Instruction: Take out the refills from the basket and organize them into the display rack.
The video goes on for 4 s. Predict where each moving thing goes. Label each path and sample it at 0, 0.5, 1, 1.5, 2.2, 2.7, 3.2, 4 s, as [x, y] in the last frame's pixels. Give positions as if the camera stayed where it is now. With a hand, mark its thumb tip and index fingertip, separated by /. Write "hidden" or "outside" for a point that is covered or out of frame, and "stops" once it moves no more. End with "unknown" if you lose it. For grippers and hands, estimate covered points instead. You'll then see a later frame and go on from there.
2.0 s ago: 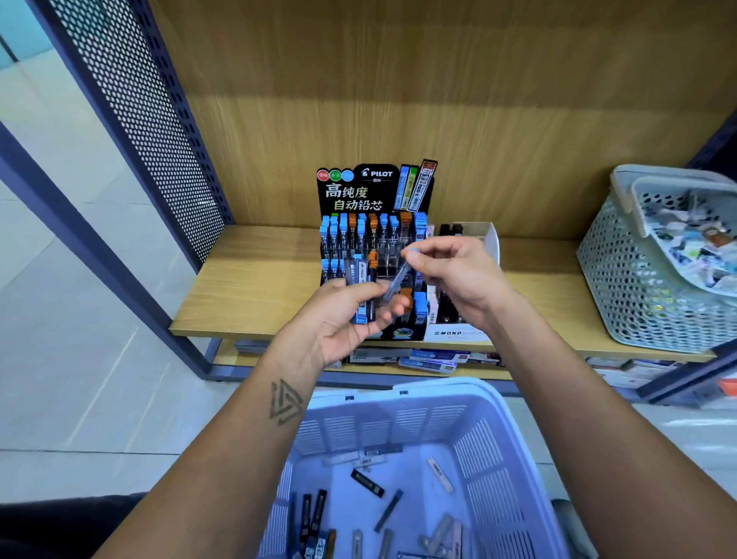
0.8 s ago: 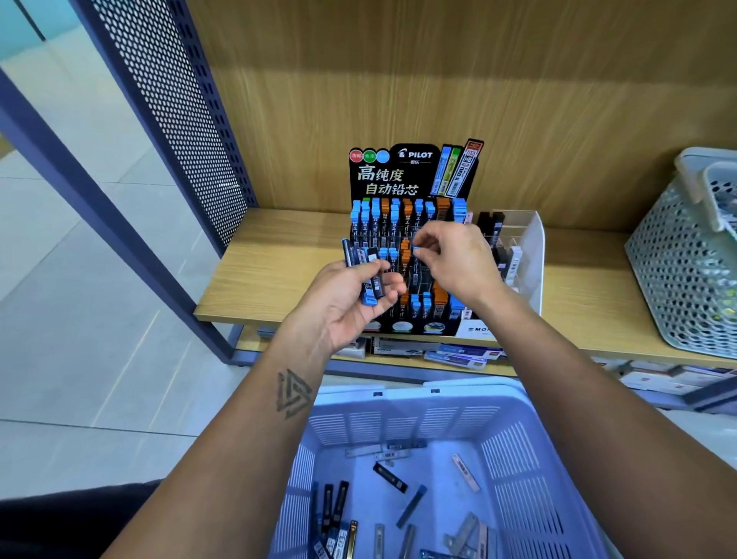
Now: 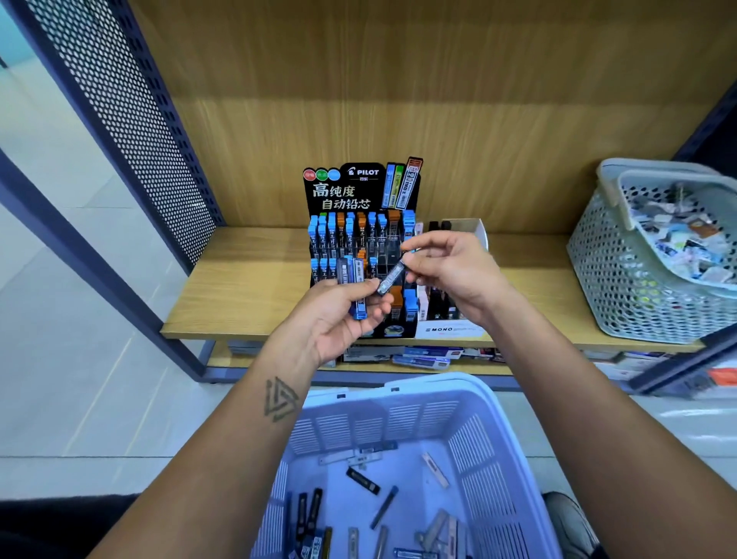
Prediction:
handful of lead refill cases: [351, 280] [406, 281] [400, 261] [396, 263] [388, 275] [356, 271] [337, 257] [364, 261]
black refill case: [393, 275] [472, 269] [461, 224] [448, 235] stops
blue refill case with white label: hidden hidden hidden hidden [404, 289] [383, 289] [429, 255] [423, 216]
left hand: [381, 288]/[387, 291] [431, 288]/[434, 297] [414, 264]/[426, 269] [406, 265]/[418, 270] [409, 282]/[425, 294] [379, 284]/[384, 287] [360, 266]/[366, 273] [370, 261]/[364, 264]
right hand: [408, 264]/[405, 254] [484, 265]/[484, 251] [468, 213]/[467, 203] [456, 230]/[452, 223] [407, 265]/[408, 274] [386, 276]/[385, 275] [448, 251]/[452, 235] [436, 205]/[433, 195]

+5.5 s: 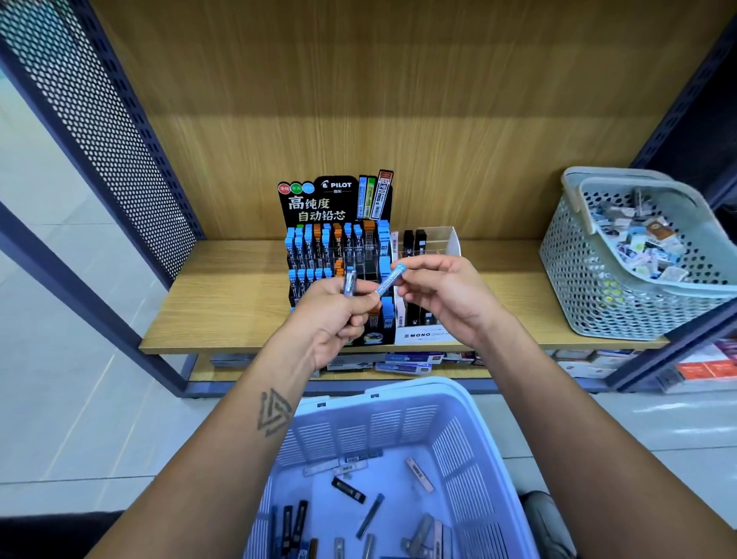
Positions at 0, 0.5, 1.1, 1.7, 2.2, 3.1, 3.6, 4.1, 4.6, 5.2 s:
slim blue-capped refill case: [389, 281] [364, 279] [348, 274] hidden hidden hidden hidden hidden hidden hidden
black refill case: hidden hidden hidden [343, 301] [395, 284] [460, 260] [419, 244] [416, 240] [411, 242] [410, 243]
left hand: [375, 306]/[378, 296] [316, 287]/[318, 285] [288, 287]/[297, 283] [345, 300]/[356, 302] [370, 286]/[376, 285] [432, 277]/[431, 281] [408, 313]/[408, 287] [409, 299]/[392, 260] [408, 302]/[391, 258] [399, 309]/[393, 260]
right hand: [403, 278]/[393, 269] [373, 258]/[373, 250] [349, 256]/[347, 250] [353, 278]/[352, 277] [420, 288]/[413, 277] [450, 257]/[454, 239] [423, 231]/[416, 223] [422, 224]/[417, 217] [417, 233]/[412, 227] [441, 242]/[425, 239]

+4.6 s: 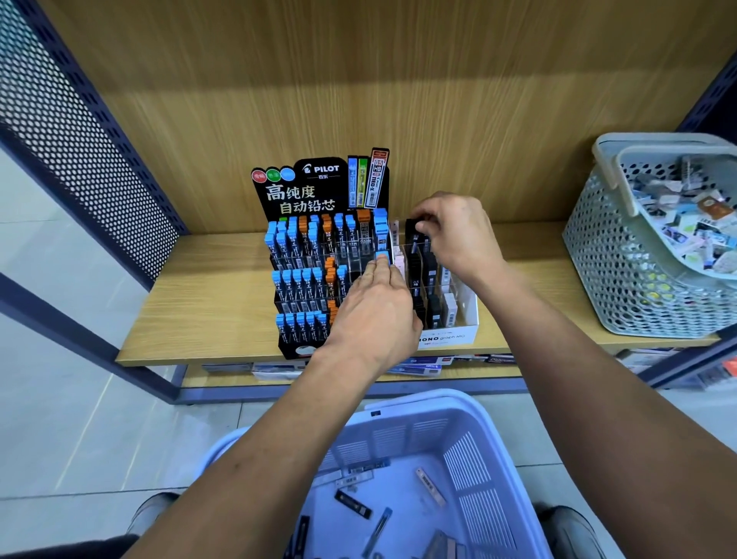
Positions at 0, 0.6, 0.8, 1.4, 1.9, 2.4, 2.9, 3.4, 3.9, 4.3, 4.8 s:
left hand: [411, 307]/[390, 254] [400, 315]/[392, 256] [370, 327]/[374, 290] [290, 539]/[297, 505] [312, 532]/[315, 488] outside/[314, 527] outside/[324, 515] outside/[317, 532] outside/[321, 515] outside/[320, 534] [326, 550]/[323, 539]
right hand: [420, 222]/[414, 215] [449, 234]/[429, 230] [442, 312]/[420, 311] [393, 510]/[378, 484] [346, 531]/[353, 481] outside/[339, 531] outside/[345, 508] outside/[356, 521] outside/[376, 497] [377, 546]/[380, 500] [398, 552]/[396, 505]

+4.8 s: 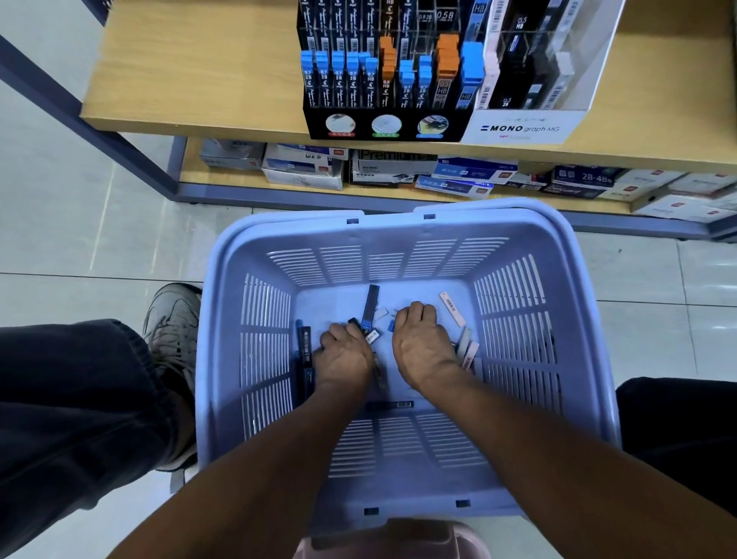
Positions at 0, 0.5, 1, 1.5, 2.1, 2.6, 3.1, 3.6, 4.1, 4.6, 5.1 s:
bunch of dark and blue refill cases: [360, 332] [360, 328] [376, 330] [373, 327] [391, 345] [396, 352] [377, 330] [375, 315] [372, 283] [349, 60] outside
blue refill case with white label: hidden hidden hidden hidden [422, 298] [397, 297] [402, 303] [406, 310] [423, 316] [522, 86] [506, 18]
white refill case: hidden hidden hidden hidden hidden hidden hidden hidden [408, 301] [398, 121] [419, 33]
left hand: [347, 345]/[343, 337] [351, 342]/[350, 335] [374, 340]/[380, 339] [384, 317]/[380, 333] [395, 344]/[384, 334] [378, 351]/[380, 343] [356, 341]/[364, 340] [385, 323]/[373, 331] [410, 289]/[388, 313] [407, 84]/[359, 117] outside/[389, 6]
right hand: [415, 353]/[418, 317] [426, 343]/[420, 320] [400, 347]/[399, 344] [383, 359]/[381, 337] [422, 299]/[421, 306] [389, 302]/[407, 289] [412, 317]/[410, 297] [396, 328]/[415, 324] [409, 326]/[415, 327] [551, 48]/[524, 54] outside

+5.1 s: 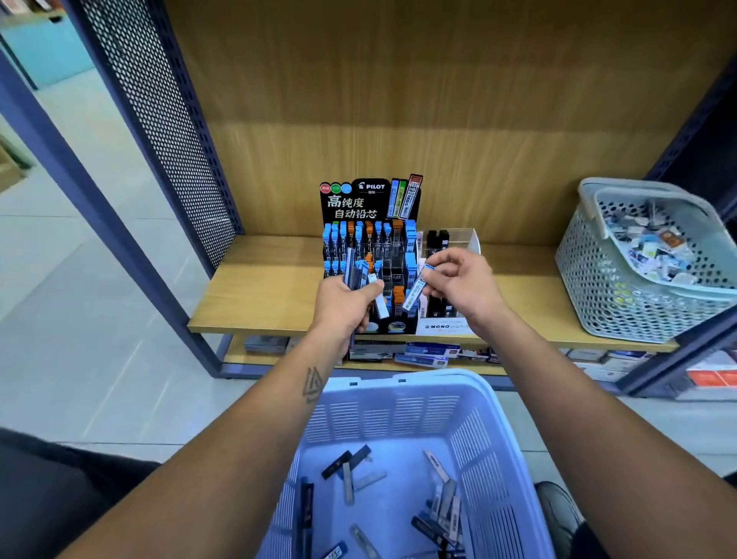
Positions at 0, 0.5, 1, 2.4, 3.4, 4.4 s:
bunch of dark and blue refill cases: [355, 274] [355, 204] [350, 204] [340, 220] [355, 240] [409, 239]
blue refill case with white label: [417, 288] [409, 231] [398, 226] [405, 233] hidden hidden
white refill case: [379, 296] [377, 228] [371, 233] [361, 247] [396, 266] [480, 267]
left hand: [380, 280]/[365, 287] [378, 217]/[363, 225] [370, 221]/[358, 227] [365, 235]/[349, 241] [384, 252]/[379, 258] [436, 239]/[430, 257]
right hand: [425, 274]/[428, 267] [416, 217]/[415, 211] [408, 211]/[405, 204] [404, 224]/[403, 222] [400, 292]/[405, 275] [487, 257]/[489, 250]

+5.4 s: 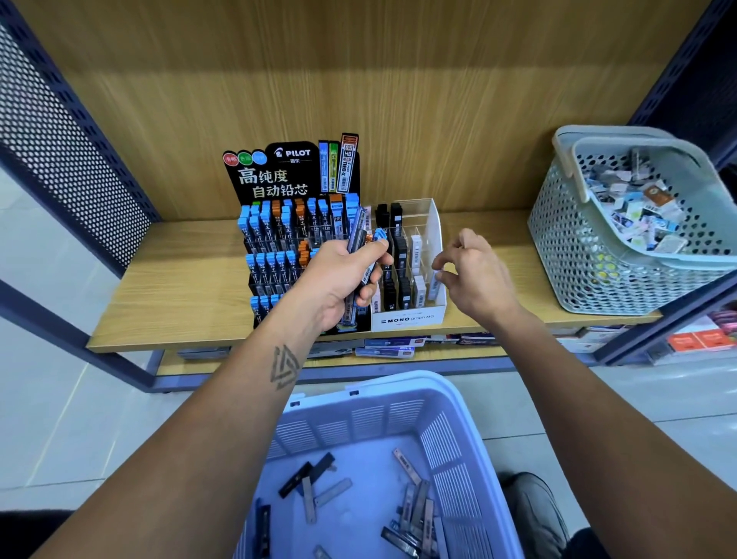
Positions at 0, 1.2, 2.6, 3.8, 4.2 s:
bunch of dark and blue refill cases: [360, 251] [322, 303] [244, 268] [254, 265] [256, 263]
blue refill case with white label: hidden [360, 285] [334, 233] [334, 246] [333, 202]
left hand: [385, 246]/[389, 266] [353, 281]/[363, 307] [271, 248]/[286, 267] [282, 247]/[295, 264] [282, 245]/[296, 264]
right hand: [438, 272]/[437, 264] [374, 276]/[373, 265] [332, 222]/[333, 221] [331, 237]/[335, 235] [328, 177]/[331, 169]

